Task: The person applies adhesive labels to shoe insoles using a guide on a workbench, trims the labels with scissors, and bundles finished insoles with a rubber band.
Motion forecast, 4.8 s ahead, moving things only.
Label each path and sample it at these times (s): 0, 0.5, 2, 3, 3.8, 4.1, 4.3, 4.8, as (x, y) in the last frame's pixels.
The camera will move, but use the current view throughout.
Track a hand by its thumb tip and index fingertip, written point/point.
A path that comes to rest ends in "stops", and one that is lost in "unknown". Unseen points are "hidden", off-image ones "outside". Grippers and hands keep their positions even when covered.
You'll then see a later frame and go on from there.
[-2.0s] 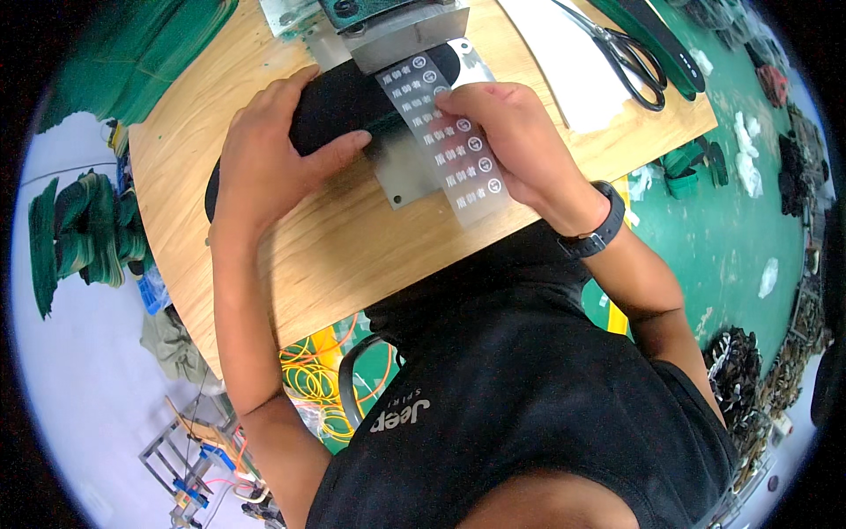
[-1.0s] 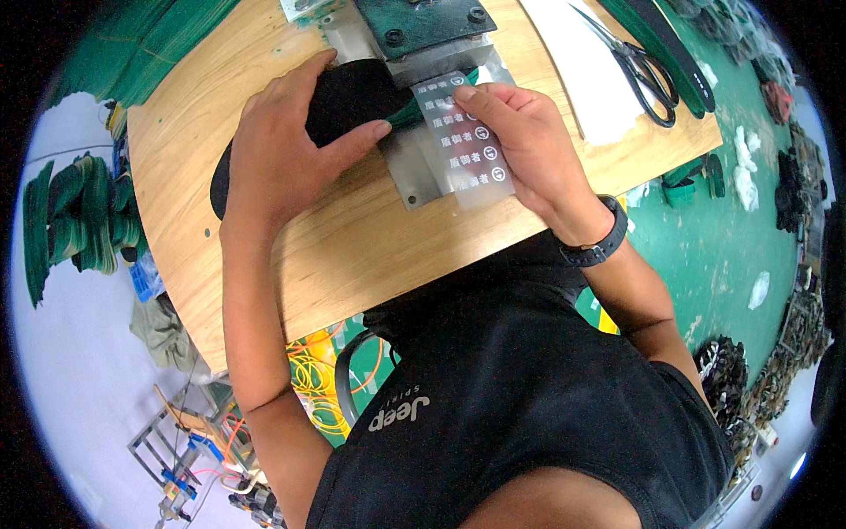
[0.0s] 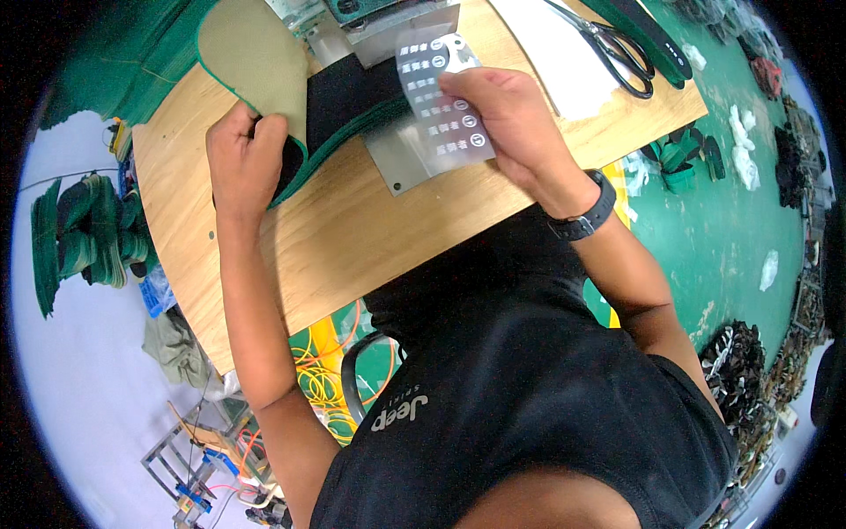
short clear label strip: (443, 103) (447, 103) (509, 83) (431, 114) (453, 77) (421, 92) (422, 91) (417, 106)
left hand: (271, 116)/(277, 119) (286, 115)/(282, 121) (285, 106)/(284, 83) (321, 113)/(306, 92) (281, 106)/(287, 93) (269, 105)/(273, 98) (268, 110)/(271, 102) (349, 126)/(321, 84)
right hand: (450, 74)/(446, 98) (459, 73)/(452, 100) (530, 58)/(515, 77) (438, 89)/(446, 115) (481, 70)/(478, 92) (442, 88)/(451, 119) (442, 89)/(451, 121) (434, 90)/(445, 118)

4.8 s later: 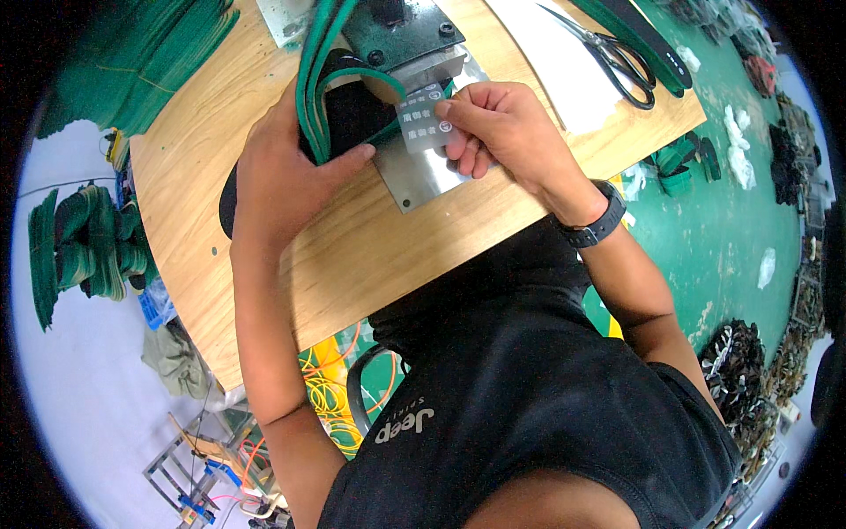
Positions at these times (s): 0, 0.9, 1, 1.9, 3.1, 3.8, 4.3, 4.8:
stack of black and green insoles: (337, 126) (315, 137) (314, 136) (339, 121) (330, 129) (334, 125) (313, 144) (310, 137)
short clear label strip: (424, 119) (421, 98) (421, 98) (420, 102) (419, 105) (463, 98) (416, 90) (414, 84)
left hand: (356, 140)/(326, 97) (272, 123)/(271, 114) (272, 123)/(272, 114) (353, 143)/(325, 91) (309, 138)/(293, 115) (318, 133)/(303, 106) (274, 124)/(270, 111) (278, 122)/(272, 112)
right hand: (441, 104)/(452, 132) (447, 99)/(455, 128) (446, 99)/(455, 127) (450, 93)/(452, 117) (444, 97)/(453, 120) (474, 85)/(471, 104) (439, 88)/(447, 108) (440, 86)/(448, 106)

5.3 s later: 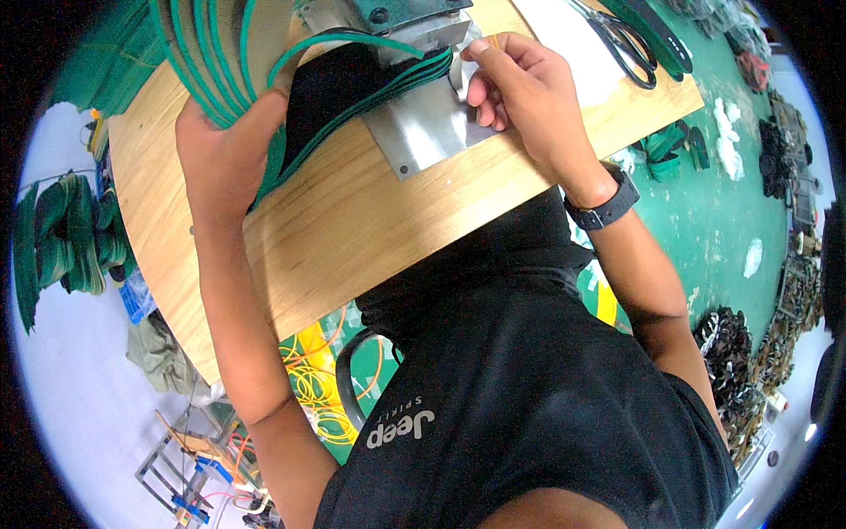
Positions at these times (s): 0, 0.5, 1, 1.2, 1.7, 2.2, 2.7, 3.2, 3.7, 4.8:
stack of black and green insoles: (304, 99) (313, 104) (325, 95) (329, 91) (289, 114) (278, 126) (280, 123) (278, 112) (291, 91) (309, 47)
short clear label strip: (461, 69) (420, 49) (423, 52) (457, 33) (487, 38) (410, 56) (406, 52) (400, 45) hidden hidden
left hand: (279, 88)/(268, 78) (313, 81)/(288, 61) (341, 116)/(303, 36) (338, 116)/(306, 31) (255, 91)/(246, 67) (237, 96)/(233, 79) (242, 89)/(236, 76) (236, 91)/(232, 80) (233, 93)/(223, 79) (255, 62)/(182, 17)
right hand: (473, 46)/(464, 66) (461, 78)/(459, 46) (435, 72)/(444, 62) (496, 35)/(492, 27) (515, 41)/(514, 32) (434, 90)/(432, 74) (430, 91)/(430, 72) (439, 112)/(442, 94) (591, 39)/outside outside

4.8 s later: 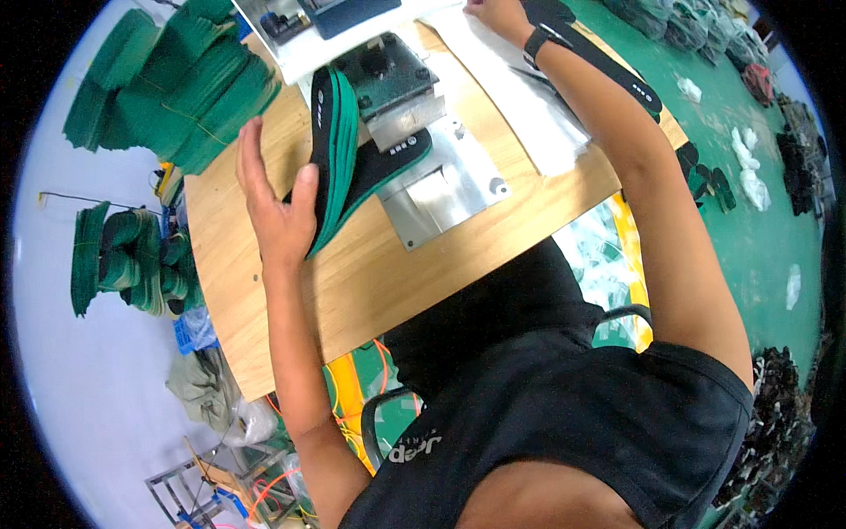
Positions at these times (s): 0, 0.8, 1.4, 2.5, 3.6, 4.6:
stack of black and green insoles: (337, 165) (348, 194) stops
long clear label strip: hidden (471, 130) (459, 298) (495, 241) (499, 253) (496, 276)
black scissors: (527, 118) (527, 118) (527, 118) (543, 176) (575, 251) (597, 102)
left hand: (308, 165)/(256, 124) (488, 231)/(485, 155) (391, 238)/(406, 227) (497, 216)/(502, 218) (499, 229)/(503, 233) (572, 291)/(572, 284)
right hand: (471, 6)/(478, 5) (509, 211)/(507, 195) (584, 170)/(581, 140) (516, 224)/(531, 203) (587, 296)/(603, 260) (606, 120)/(609, 103)

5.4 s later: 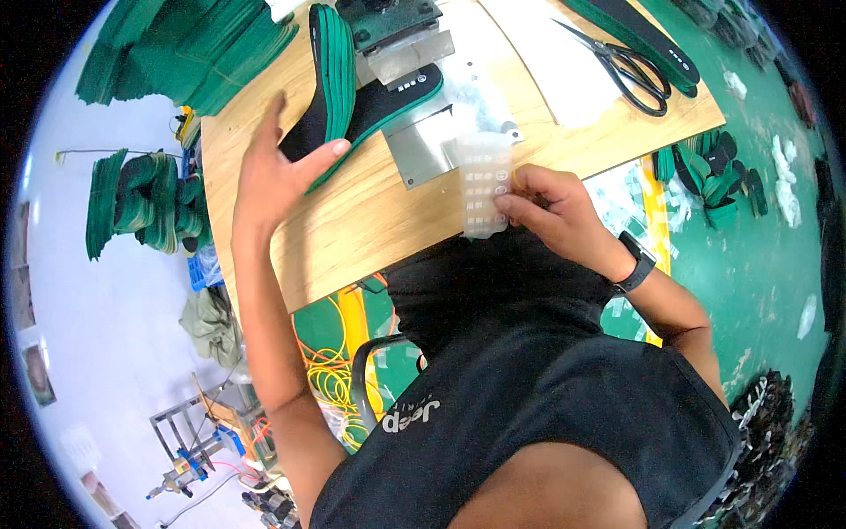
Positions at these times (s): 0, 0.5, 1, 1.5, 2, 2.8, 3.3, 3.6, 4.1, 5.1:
stack of black and green insoles: (337, 112) (359, 111) (302, 138) (297, 145) (303, 142) (308, 135) (311, 129) (311, 130) (315, 128) (346, 119)
long clear label strip: (484, 185) (484, 192) (444, 210) (423, 178) (402, 184) (453, 160) (454, 162) (454, 162) (459, 167) (454, 179)
left hand: (341, 147)/(284, 99) (361, 145)/(337, 91) (272, 136)/(253, 115) (285, 134)/(267, 113) (292, 129)/(281, 112) (305, 136)/(296, 126) (307, 140)/(296, 130) (310, 139)/(299, 128) (311, 140)/(301, 131) (355, 144)/(327, 97)
right hand: (500, 207)/(514, 210) (498, 206)/(512, 213) (465, 205)/(475, 198) (418, 136)/(420, 127) (422, 178)/(426, 189) (452, 115)/(465, 136) (451, 121)/(469, 142) (451, 122)/(468, 141) (452, 123)/(469, 143) (463, 161)/(476, 180)

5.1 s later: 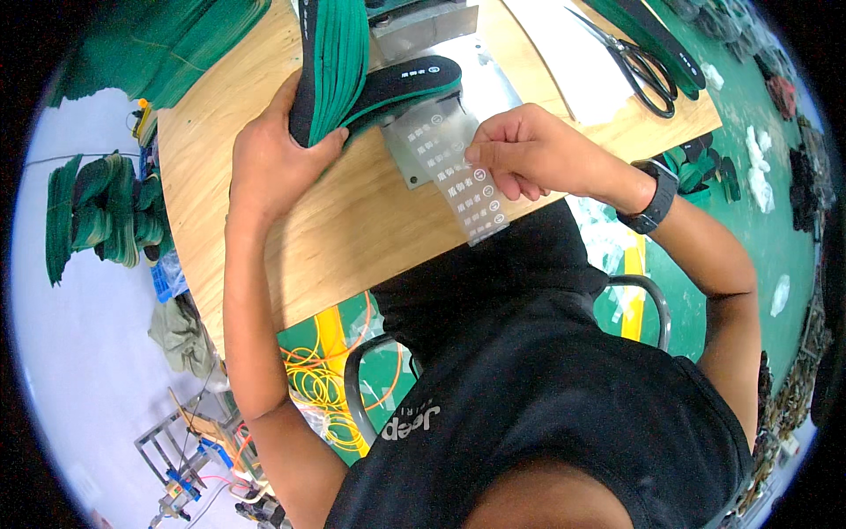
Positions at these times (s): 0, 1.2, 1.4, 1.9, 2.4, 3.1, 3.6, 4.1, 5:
stack of black and green insoles: (337, 103) (293, 126) (293, 128) (304, 121) (301, 123) (316, 112) (320, 150) (313, 190) (270, 207)
long clear label strip: (460, 175) (464, 150) (462, 149) (468, 154) (464, 151) (468, 152) (521, 119) (536, 137) (536, 137)
left hand: (340, 132)/(306, 77) (276, 123)/(263, 110) (274, 124)/(261, 110) (286, 126)/(272, 112) (285, 122)/(274, 115) (302, 123)/(287, 103) (314, 194)/(275, 133) (290, 246)/(260, 191) (191, 256)/(181, 199)
right hand: (472, 154)/(485, 176) (455, 95)/(472, 116) (455, 95)/(474, 118) (456, 94)/(477, 118) (462, 95)/(476, 119) (462, 101)/(475, 121) outside (645, 1)/(644, 13) unknown

